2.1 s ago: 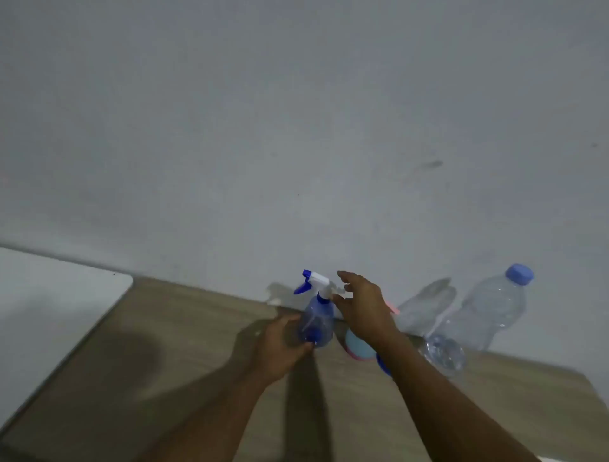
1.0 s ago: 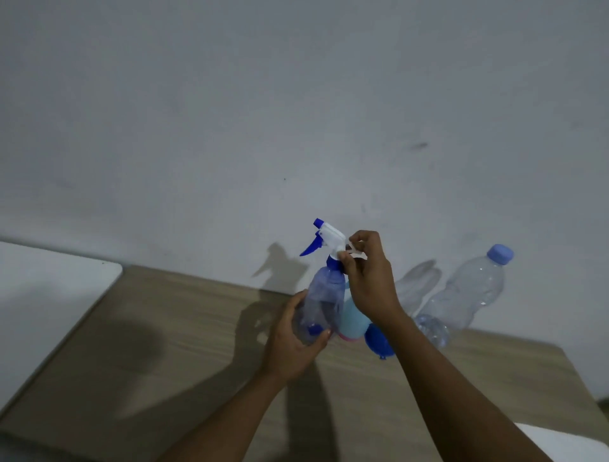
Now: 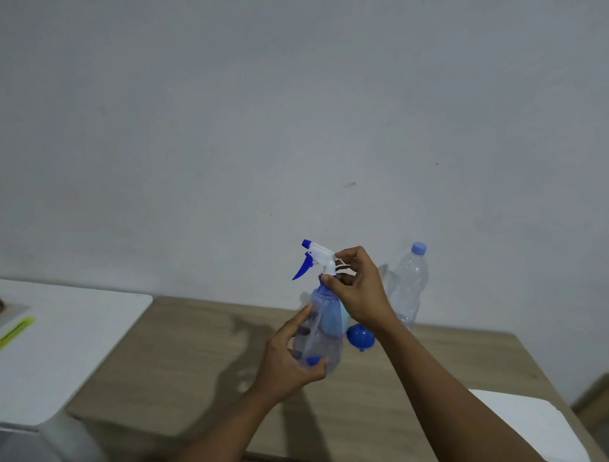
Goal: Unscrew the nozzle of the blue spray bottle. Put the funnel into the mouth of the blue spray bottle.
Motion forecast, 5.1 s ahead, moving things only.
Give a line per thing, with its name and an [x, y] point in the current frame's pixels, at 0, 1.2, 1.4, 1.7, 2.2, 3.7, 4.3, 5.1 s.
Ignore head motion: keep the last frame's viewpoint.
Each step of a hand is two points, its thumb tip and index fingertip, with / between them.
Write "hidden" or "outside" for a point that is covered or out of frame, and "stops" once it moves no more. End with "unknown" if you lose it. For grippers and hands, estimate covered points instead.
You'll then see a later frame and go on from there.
translucent blue spray bottle body: [320, 331] [316, 338] [316, 335] [317, 332] [317, 329] [313, 332] [285, 363] [286, 371]
white and blue spray nozzle: [321, 256] [322, 255] [321, 254] [321, 252] [322, 249] [347, 225] [344, 356] [327, 375]
left hand: [333, 359]/[311, 302] [332, 365]/[312, 305] [330, 364]/[310, 306] [330, 362]/[310, 305] [331, 358]/[312, 303] [319, 364]/[305, 311] [290, 398]/[277, 355] [289, 396]/[271, 356]
right hand: [321, 278]/[335, 258] [319, 272]/[338, 257] [321, 273]/[337, 256] [323, 272]/[337, 255] [322, 270]/[338, 251] [350, 244]/[362, 228] [352, 369]/[355, 353] [335, 380]/[340, 369]

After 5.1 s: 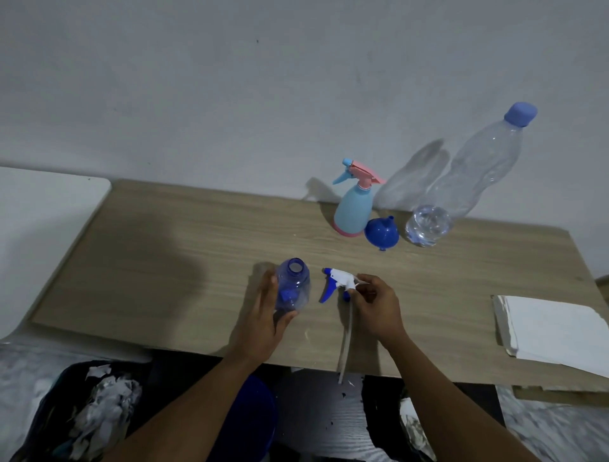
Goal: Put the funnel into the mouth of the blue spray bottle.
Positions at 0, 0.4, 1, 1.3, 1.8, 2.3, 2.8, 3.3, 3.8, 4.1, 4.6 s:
blue funnel: [382, 231] [382, 231] [384, 241] [384, 263] [347, 256] [302, 240] [293, 245] [291, 252] stops
left hand: [296, 310]/[272, 267] [294, 310]/[274, 270] [295, 306]/[276, 270] [297, 310]/[279, 272] [297, 313]/[279, 275] [298, 315]/[279, 274] [296, 311]/[272, 272] [297, 311]/[275, 271] [298, 319]/[259, 278] [330, 343]/[298, 307] [476, 196]/[445, 159]
right hand: [351, 289]/[356, 276] [381, 250]/[396, 241] [370, 248]/[397, 235] [373, 268]/[393, 252] [345, 261]/[360, 226] [278, 263]/[301, 196] [268, 275]/[292, 202] [361, 269]/[372, 252] [402, 279]/[416, 261] [424, 274]/[436, 258] [521, 172]/[512, 163]

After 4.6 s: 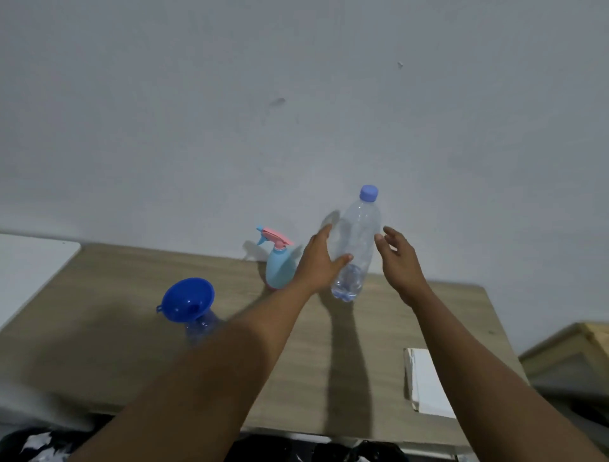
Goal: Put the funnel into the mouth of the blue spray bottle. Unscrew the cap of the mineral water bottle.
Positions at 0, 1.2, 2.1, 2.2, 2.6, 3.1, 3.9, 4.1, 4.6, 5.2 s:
clear mineral water bottle: [356, 246] [323, 356] [323, 343] stops
light blue bottle cap: [368, 193] [330, 306] [328, 312] [328, 310] [331, 315] [332, 316] [334, 307] [333, 308] [377, 340] hidden
left hand: [352, 254]/[331, 225] [322, 380]/[295, 318] [317, 399]/[302, 342] [317, 404]/[305, 339] [317, 393]/[302, 343] [320, 393]/[301, 345] [319, 391]/[301, 343] [318, 392]/[301, 345] [319, 402]/[300, 345] [312, 401]/[294, 351]
right hand: [378, 234]/[383, 228] [376, 337]/[358, 318] [321, 307]/[339, 306] [320, 305]/[338, 306] [325, 304]/[329, 296] [323, 310]/[329, 301] [327, 299]/[329, 295] [321, 306]/[332, 297] [371, 335]/[372, 319] [332, 376]/[354, 330]

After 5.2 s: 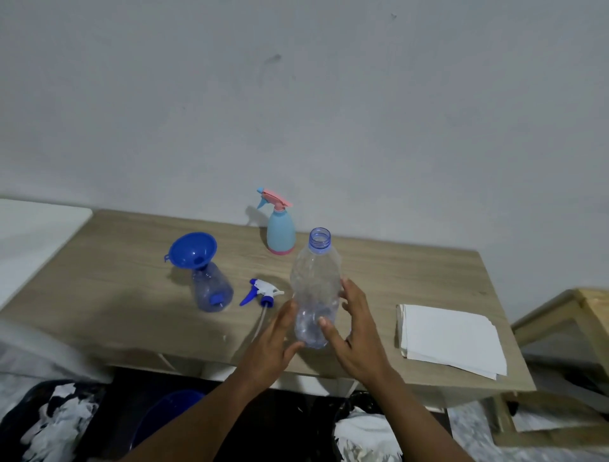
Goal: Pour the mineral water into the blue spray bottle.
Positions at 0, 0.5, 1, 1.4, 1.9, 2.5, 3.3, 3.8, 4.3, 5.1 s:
translucent blue spray bottle body: [210, 287] [210, 287] [188, 292] [177, 292] [185, 289] [176, 288] [183, 290] [182, 290] stops
blue funnel: [192, 251] [192, 251] [192, 251] [185, 251] [194, 250] [186, 249] [191, 250] [188, 250] [186, 248] [180, 247]
clear mineral water bottle: [316, 290] [313, 288] [261, 289] [238, 294] [235, 295] [247, 287] [266, 276] [272, 276] [250, 279] [326, 274]
left hand: [306, 342]/[289, 298] [264, 341]/[247, 301] [195, 280]/[158, 249] [192, 270]/[165, 238] [196, 268]/[181, 239] [194, 271]/[175, 239] [197, 271]/[185, 239] [197, 269]/[183, 239] [198, 269]/[181, 238] [192, 269]/[180, 239]
right hand: [323, 314]/[344, 276] [300, 301]/[341, 252] [242, 298]/[283, 234] [221, 298]/[266, 233] [226, 303]/[239, 234] [241, 293]/[230, 223] [248, 287]/[227, 219] [253, 287]/[232, 219] [240, 287]/[237, 216] [313, 277]/[363, 246]

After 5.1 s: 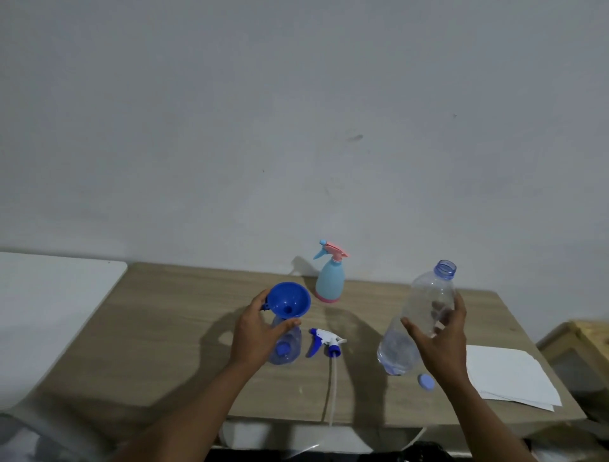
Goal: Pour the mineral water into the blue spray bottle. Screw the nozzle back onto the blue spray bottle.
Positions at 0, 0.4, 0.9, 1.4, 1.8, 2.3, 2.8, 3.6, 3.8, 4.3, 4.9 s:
white and blue spray nozzle: [327, 339] [327, 339] [327, 339] [327, 339] [327, 339] [327, 339] [323, 334] [309, 241] [292, 259] [273, 301] [278, 297]
blue funnel: [288, 300] [286, 300] [285, 298] [280, 291] [334, 313] [348, 363] [312, 335] stops
left hand: [299, 321]/[278, 292] [294, 329]/[270, 291] [286, 366]/[268, 325] [279, 360]/[271, 328] [280, 358]/[265, 329] [281, 361]/[264, 332] [282, 360]/[266, 331] [277, 363]/[265, 332] stops
right hand: [402, 323]/[446, 291] [393, 340]/[429, 327] [288, 327]/[309, 277] [277, 318]/[299, 271] [335, 338]/[361, 302] [351, 402]/[358, 367] [330, 343]/[337, 331] [308, 260]/[328, 239] [293, 276]/[308, 255] [277, 319]/[287, 303] [280, 321]/[283, 306]

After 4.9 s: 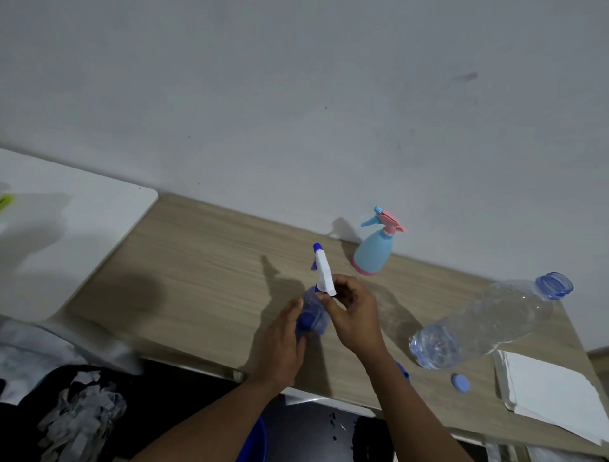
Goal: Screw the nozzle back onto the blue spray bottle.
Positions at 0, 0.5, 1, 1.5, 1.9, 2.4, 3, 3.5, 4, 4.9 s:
white and blue spray nozzle: [324, 271] [324, 270] [334, 272] [329, 272] [330, 271] [330, 273] stops
right hand: [320, 295]/[325, 280] [317, 296]/[320, 280] [317, 296]/[340, 281] [319, 291]/[326, 252] [321, 294]/[323, 257] [322, 294]/[327, 263] [319, 293]/[330, 263] [316, 294]/[329, 263] [314, 290]/[331, 261] [311, 293]/[328, 267]

